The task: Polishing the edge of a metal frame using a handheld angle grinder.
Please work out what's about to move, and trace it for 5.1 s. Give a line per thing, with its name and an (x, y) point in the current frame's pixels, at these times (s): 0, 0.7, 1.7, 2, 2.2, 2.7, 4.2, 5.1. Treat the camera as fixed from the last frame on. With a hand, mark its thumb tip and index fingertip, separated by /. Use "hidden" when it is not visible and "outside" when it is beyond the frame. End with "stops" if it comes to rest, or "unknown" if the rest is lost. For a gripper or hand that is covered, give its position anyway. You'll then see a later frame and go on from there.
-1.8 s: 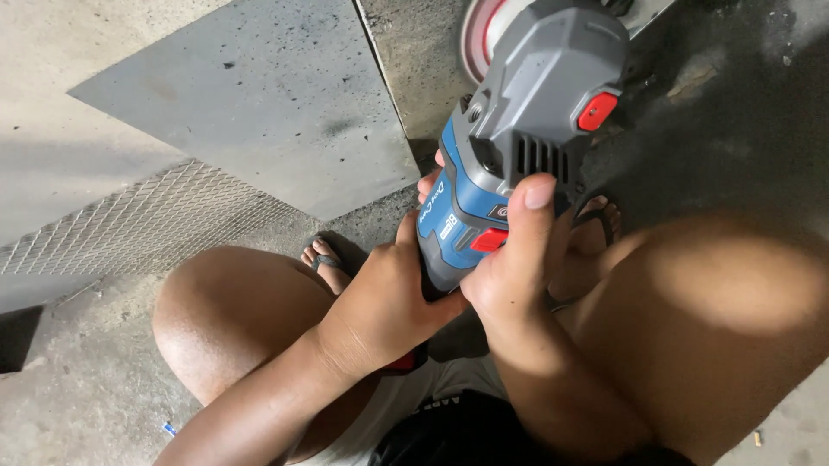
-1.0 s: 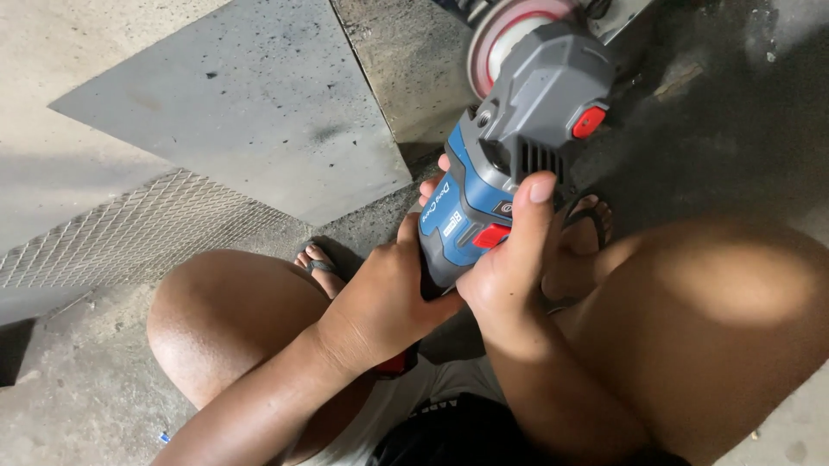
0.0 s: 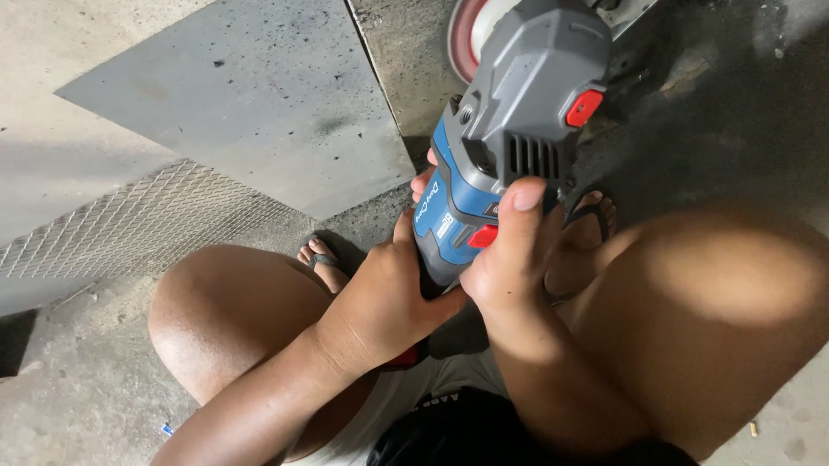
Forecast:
right hand: (531, 190)/(449, 152) (531, 189)/(448, 155) (527, 185)/(450, 160) (517, 191)/(447, 158) (522, 188)/(448, 162) (531, 179)/(466, 163) (532, 186)/(446, 154) (520, 183)/(451, 157)

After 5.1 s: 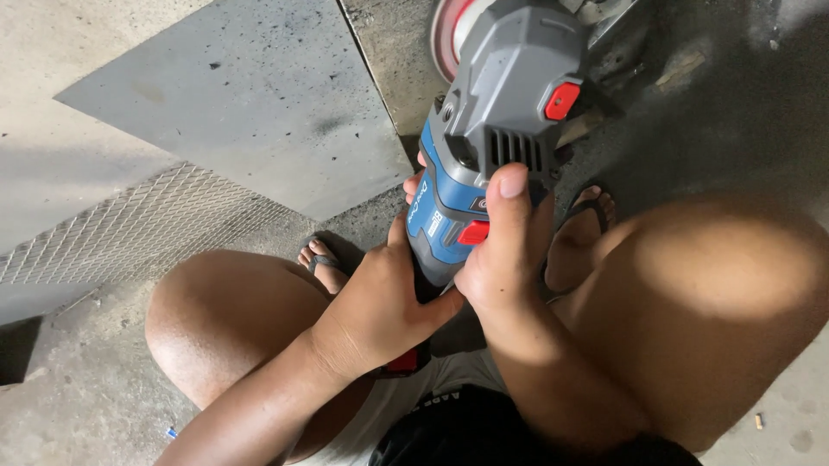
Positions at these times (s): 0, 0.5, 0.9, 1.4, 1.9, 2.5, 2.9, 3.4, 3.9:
blue and grey angle grinder: (483, 142) (487, 145) (499, 152) (496, 154) (494, 149) (488, 148) stops
right hand: (512, 173)/(445, 151) (521, 176)/(440, 153) (531, 180)/(458, 155) (526, 187)/(464, 150) (524, 175)/(459, 153) (512, 175)/(457, 150) (510, 180)/(447, 149) (517, 174)/(452, 156) (513, 178)/(453, 149)

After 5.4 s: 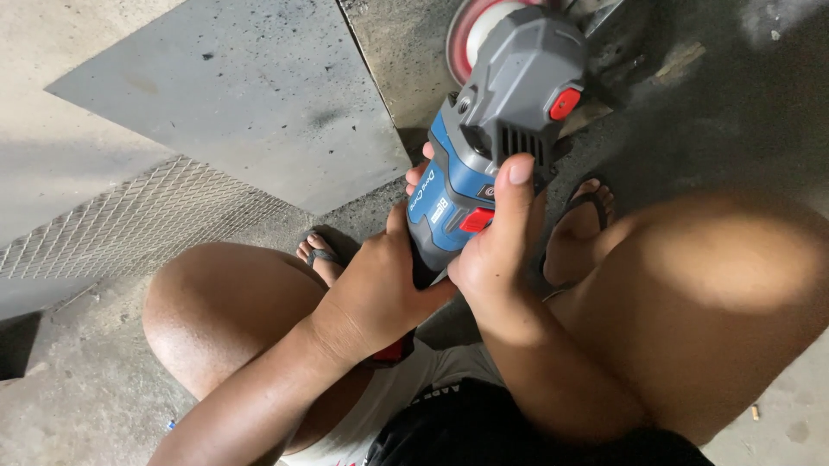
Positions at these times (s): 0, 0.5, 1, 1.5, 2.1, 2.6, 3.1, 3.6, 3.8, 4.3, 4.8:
blue and grey angle grinder: (490, 140) (485, 141) (487, 141) (485, 141) (507, 143) (505, 135) (515, 138) stops
left hand: (458, 281)/(414, 215) (456, 281)/(410, 211) (458, 283)/(414, 212) (455, 284)/(410, 211) (461, 272)/(429, 193) (452, 250)/(428, 176) (455, 253)/(433, 179) (459, 255)/(427, 187) (463, 253)/(422, 187) (460, 254)/(428, 187) (454, 258)/(428, 189)
right hand: (526, 166)/(443, 144) (514, 167)/(443, 147) (518, 165)/(443, 149) (516, 166)/(444, 149) (557, 165)/(475, 134) (557, 158)/(479, 125) (554, 156)/(480, 130) (549, 156)/(473, 126) (546, 159)/(467, 130) (546, 161)/(474, 130) (553, 156)/(481, 125)

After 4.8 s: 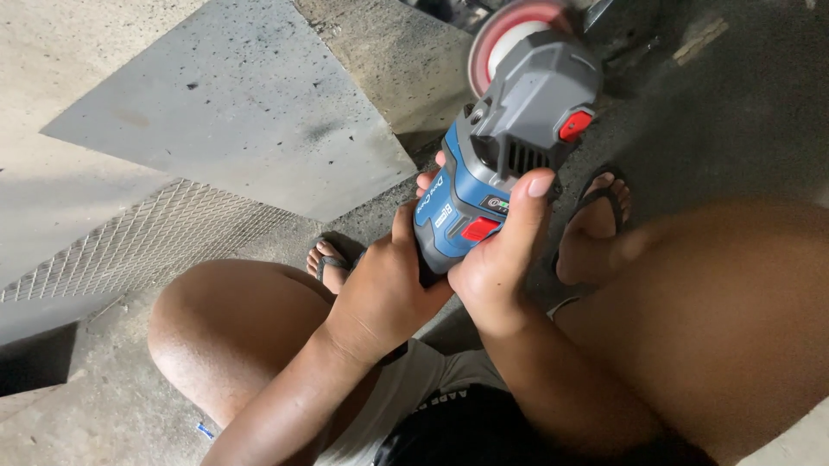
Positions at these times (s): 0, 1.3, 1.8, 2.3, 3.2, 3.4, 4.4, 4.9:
right hand: (535, 176)/(461, 143) (529, 181)/(455, 155) (527, 179)/(449, 151) (529, 176)/(458, 147) (555, 180)/(457, 152) (559, 177)/(462, 150) (437, 183)/(583, 134) (433, 192)/(574, 127)

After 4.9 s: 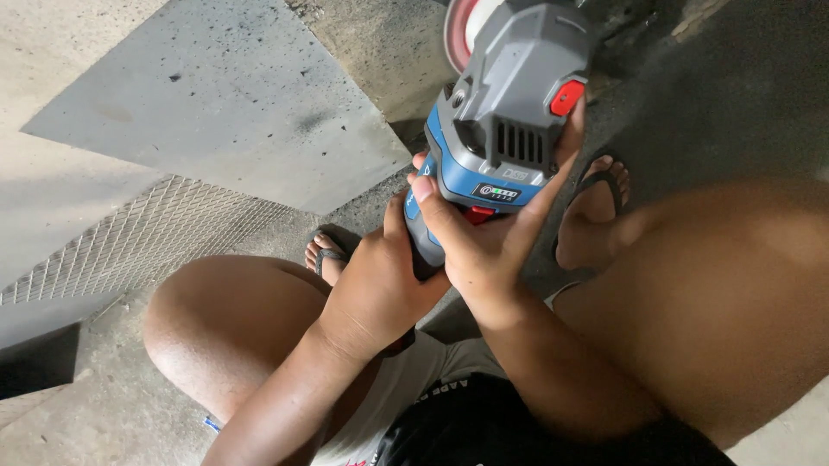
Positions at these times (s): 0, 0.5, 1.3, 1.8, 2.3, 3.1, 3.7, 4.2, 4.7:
blue and grey angle grinder: (495, 140) (494, 137) (507, 137) (501, 137) (491, 138) (494, 139) (507, 145) (493, 140) (478, 145)
left hand: (453, 268)/(407, 193) (456, 266)/(408, 193) (449, 267)/(414, 194) (450, 270)/(415, 196) (453, 272)/(406, 196) (448, 270)/(409, 196) (428, 262)/(411, 220) (442, 261)/(422, 197) (443, 268)/(404, 203)
right hand: (427, 178)/(569, 105) (426, 178)/(568, 100) (433, 171)/(580, 108) (429, 173)/(574, 107) (416, 179)/(570, 99) (420, 181)/(570, 107) (426, 169)/(473, 138) (423, 174)/(475, 141) (404, 186)/(432, 160)

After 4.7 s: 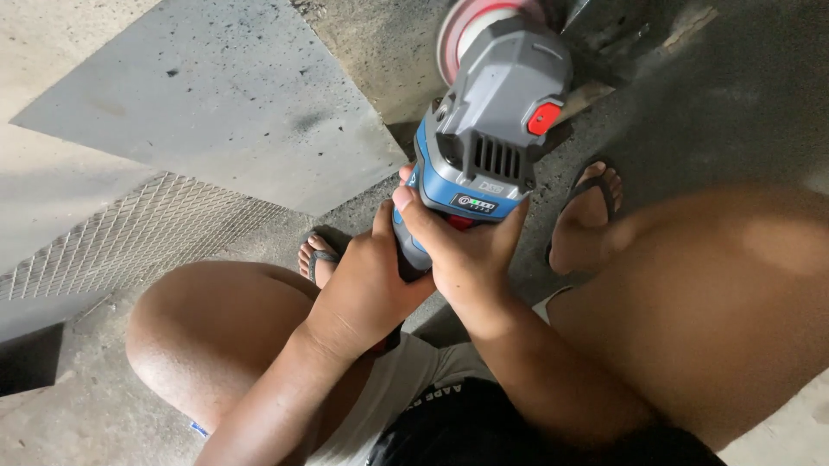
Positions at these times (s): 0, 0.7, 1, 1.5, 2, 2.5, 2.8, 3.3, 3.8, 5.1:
blue and grey angle grinder: (475, 149) (493, 147) (492, 143) (485, 147) (479, 146) (488, 145) (486, 145) (479, 148) (483, 146) (474, 147)
right hand: (402, 188)/(430, 163) (423, 183)/(470, 148) (423, 175)/(468, 148) (412, 186)/(443, 156) (404, 194)/(432, 161) (415, 185)/(457, 145) (410, 188)/(449, 152) (406, 198)/(439, 158) (411, 187)/(442, 162) (405, 198)/(434, 163)

